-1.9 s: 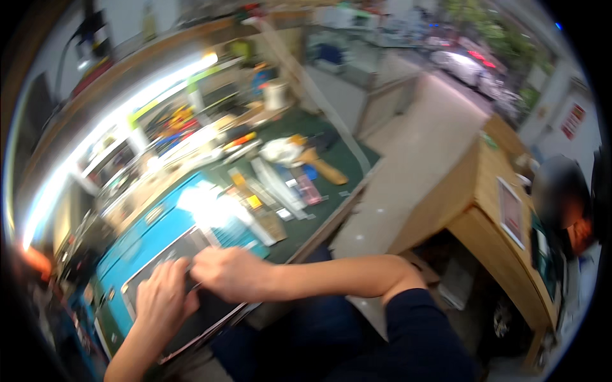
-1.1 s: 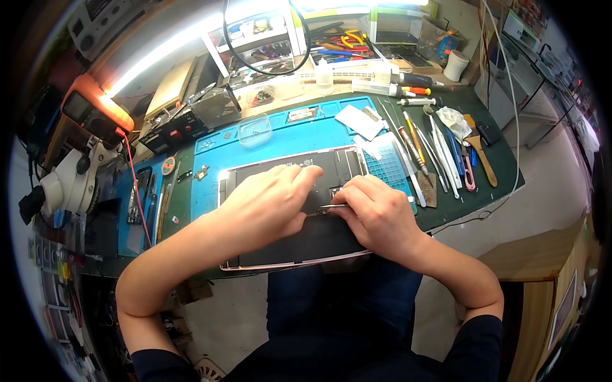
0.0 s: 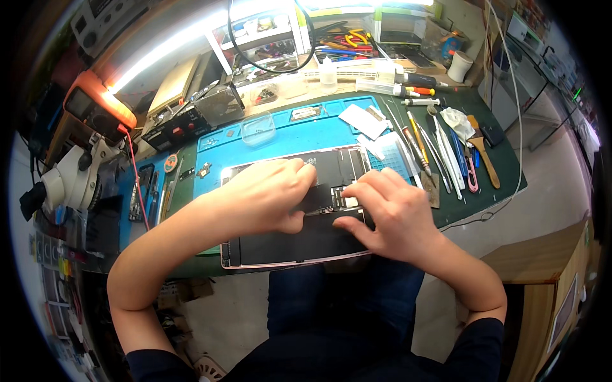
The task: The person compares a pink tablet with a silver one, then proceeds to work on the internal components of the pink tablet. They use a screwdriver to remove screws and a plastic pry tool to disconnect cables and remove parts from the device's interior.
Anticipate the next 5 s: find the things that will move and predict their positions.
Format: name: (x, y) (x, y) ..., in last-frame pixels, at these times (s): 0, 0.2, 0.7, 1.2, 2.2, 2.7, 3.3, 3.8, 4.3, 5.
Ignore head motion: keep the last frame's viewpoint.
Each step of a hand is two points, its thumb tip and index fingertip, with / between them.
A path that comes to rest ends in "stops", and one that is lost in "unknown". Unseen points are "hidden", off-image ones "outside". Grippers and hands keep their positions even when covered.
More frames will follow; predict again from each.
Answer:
metal tweezers: (348, 209) (339, 208) (341, 201) (354, 195) (372, 204) (396, 111) (384, 96) (387, 101) (374, 102) (394, 93)
long metal shield plate with yellow patches: (316, 199) (317, 197) (304, 200) (308, 194) (305, 195) (345, 114) (338, 111) stops
left hand: (290, 211)/(301, 185) (290, 212)/(302, 185) (278, 214)/(284, 190) (285, 211)/(290, 185) (272, 207)/(275, 189) (209, 145)/(204, 124) (216, 167)/(221, 155) (243, 208)/(244, 196) (239, 211)/(245, 195) (333, 263)/(344, 240)
right hand: (344, 220)/(352, 196) (326, 215)/(329, 185) (324, 210)/(320, 186) (331, 204)/(325, 178) (354, 191)/(341, 180) (385, 111)/(386, 104) (393, 105)/(381, 89) (393, 107)/(383, 93) (383, 110)/(376, 99) (406, 107)/(402, 95)

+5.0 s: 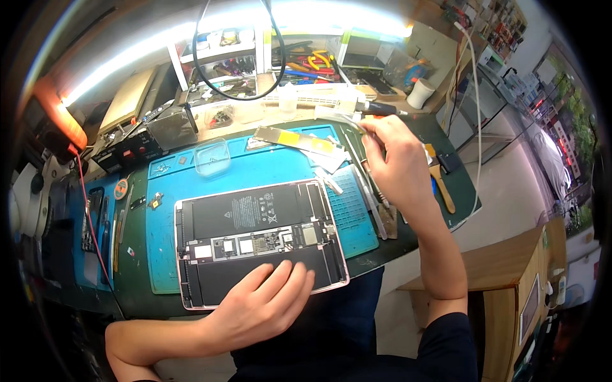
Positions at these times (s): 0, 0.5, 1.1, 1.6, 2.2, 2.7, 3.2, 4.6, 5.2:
opened pink tablet: (259, 244) (238, 252) (216, 267) (225, 263) (225, 259) (231, 258) (232, 256) (239, 256) (242, 256)
metal tweezers: (356, 125) (367, 174) hidden hidden hidden hidden hidden hidden hidden
clear plastic pry card: hidden hidden (362, 177) (366, 193) (260, 302) (268, 296) (263, 296) (267, 308) (267, 309)
left hand: (295, 297)/(305, 275) (287, 316)/(293, 302) (222, 324)/(229, 323) (203, 317)/(212, 312) (214, 324)/(220, 318) (228, 323)/(231, 318) (232, 326)/(232, 318) stops
right hand: (367, 139)/(363, 127) (357, 194)/(371, 169) (367, 195)/(369, 156) (370, 208)/(361, 194) (273, 307)/(271, 295) (276, 297)/(278, 287) (269, 297)/(271, 287) (267, 301)/(280, 304) (266, 298)/(281, 306)

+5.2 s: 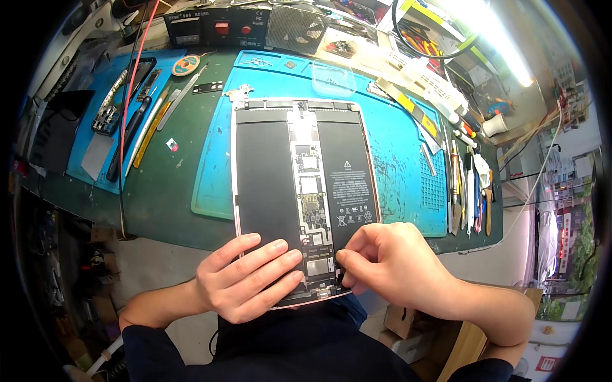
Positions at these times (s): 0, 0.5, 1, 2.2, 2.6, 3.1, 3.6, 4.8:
opened pink tablet: (310, 197) (310, 196) (304, 195) (316, 185) (311, 187) (313, 187) hidden (315, 189)
clear plastic pry card: (344, 266) (345, 266) (346, 267) (379, 244) stops
small translucent squeeze bottle: (413, 74) (413, 74) (413, 74) (448, 162) (404, 230) (396, 231) (395, 231) (415, 140)
left hand: (283, 281)/(293, 270) (286, 279)/(293, 270) (282, 281)/(292, 269) (348, 311)/(356, 280) (360, 304)/(371, 273) (357, 298)/(375, 272) unknown
right hand: (345, 254)/(351, 267) (346, 253)/(351, 266) (338, 253)/(351, 267) (432, 175)/(447, 135) (411, 237)/(406, 214) (400, 243)/(389, 222) (399, 243)/(387, 221) (364, 237)/(372, 231)

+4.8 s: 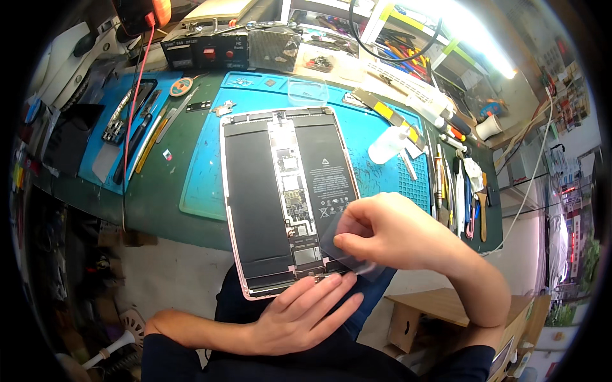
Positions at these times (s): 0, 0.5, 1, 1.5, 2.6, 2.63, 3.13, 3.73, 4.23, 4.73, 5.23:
clear plastic pry card: (350, 247) (349, 262) (350, 265) (347, 267) (352, 269) (353, 269) (358, 252) (358, 252) (353, 256) (334, 277) (348, 265)
left hand: (333, 314)/(353, 294) (280, 280)/(291, 269) (280, 279)/(289, 268) (280, 280)/(284, 266) (289, 290)/(271, 256) (289, 292)/(268, 257) (241, 327)/(229, 307) (265, 298)/(277, 290) (269, 297)/(282, 289) (269, 298)/(283, 290) (266, 295)/(281, 285)
right hand: (338, 241)/(349, 236) (327, 246)/(341, 252) (327, 245)/(344, 249) (326, 245)/(343, 252) (329, 246)/(340, 262) (329, 245)/(340, 260) (384, 222)/(388, 228) (392, 237)/(386, 221) (374, 292)/(374, 257) (349, 306)/(349, 303) (356, 247)/(351, 215)

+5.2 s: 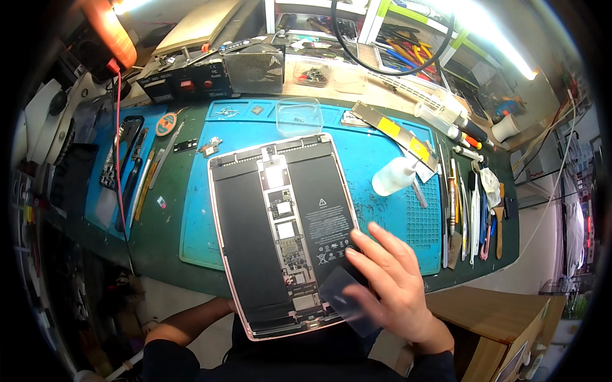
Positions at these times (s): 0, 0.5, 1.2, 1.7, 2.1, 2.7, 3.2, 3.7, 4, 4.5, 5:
opened pink tablet: (286, 235) (286, 235) (286, 235) (286, 235) (291, 240) (292, 239) (290, 240) (293, 239) (294, 239) (294, 241) (296, 253)
clear plastic pry card: (351, 301) (356, 293) (368, 288) (360, 287) (363, 286) (358, 296) (354, 302) (351, 306) (352, 305) (356, 300) (341, 326)
small translucent squeeze bottle: (394, 177) (394, 177) (393, 163) stops
left hand: (280, 311)/(294, 302) (275, 314)/(290, 305) (270, 309)/(285, 300) (278, 313)/(293, 299) (277, 345)/(303, 312) (268, 291)/(307, 300) (276, 296)/(311, 296) (271, 292)/(308, 294) (263, 286)/(305, 289) (236, 308)/(283, 308) (247, 329)/(271, 302)
right hand: (360, 285)/(353, 256) (363, 281)/(358, 268) (386, 172)/(408, 130) (352, 284)/(366, 271) (339, 287)/(350, 290) (334, 285)/(347, 295) (332, 285)/(345, 293) (328, 288)/(349, 294) (330, 288)/(354, 301) (370, 240)/(372, 267) (388, 250)/(391, 250)

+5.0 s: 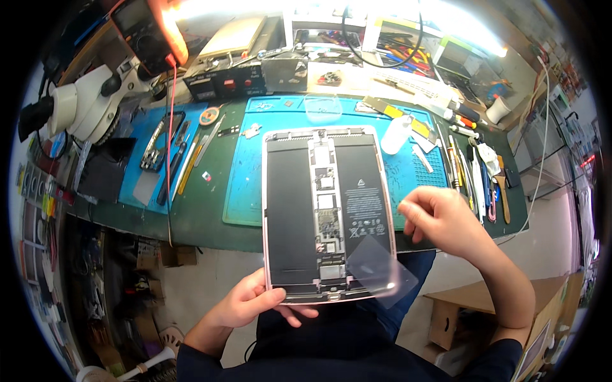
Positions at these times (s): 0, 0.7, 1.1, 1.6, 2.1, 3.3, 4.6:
clear plastic pry card: (381, 271) (381, 271) (381, 271) (381, 271) (381, 271) (381, 271) (365, 261)
small translucent squeeze bottle: (396, 136) (394, 121) stops
left hand: (281, 291)/(302, 268) (271, 306)/(294, 277) (299, 304)/(310, 299) (301, 288)/(298, 274) (259, 295)/(254, 280) (245, 119)/(251, 101) (291, 193)/(314, 173)
right hand: (404, 206)/(407, 210) (384, 136)/(397, 105) (421, 150)/(422, 97) (444, 130)/(452, 88) (458, 113)/(467, 87) (447, 129)/(440, 105) (367, 262)/(360, 268)

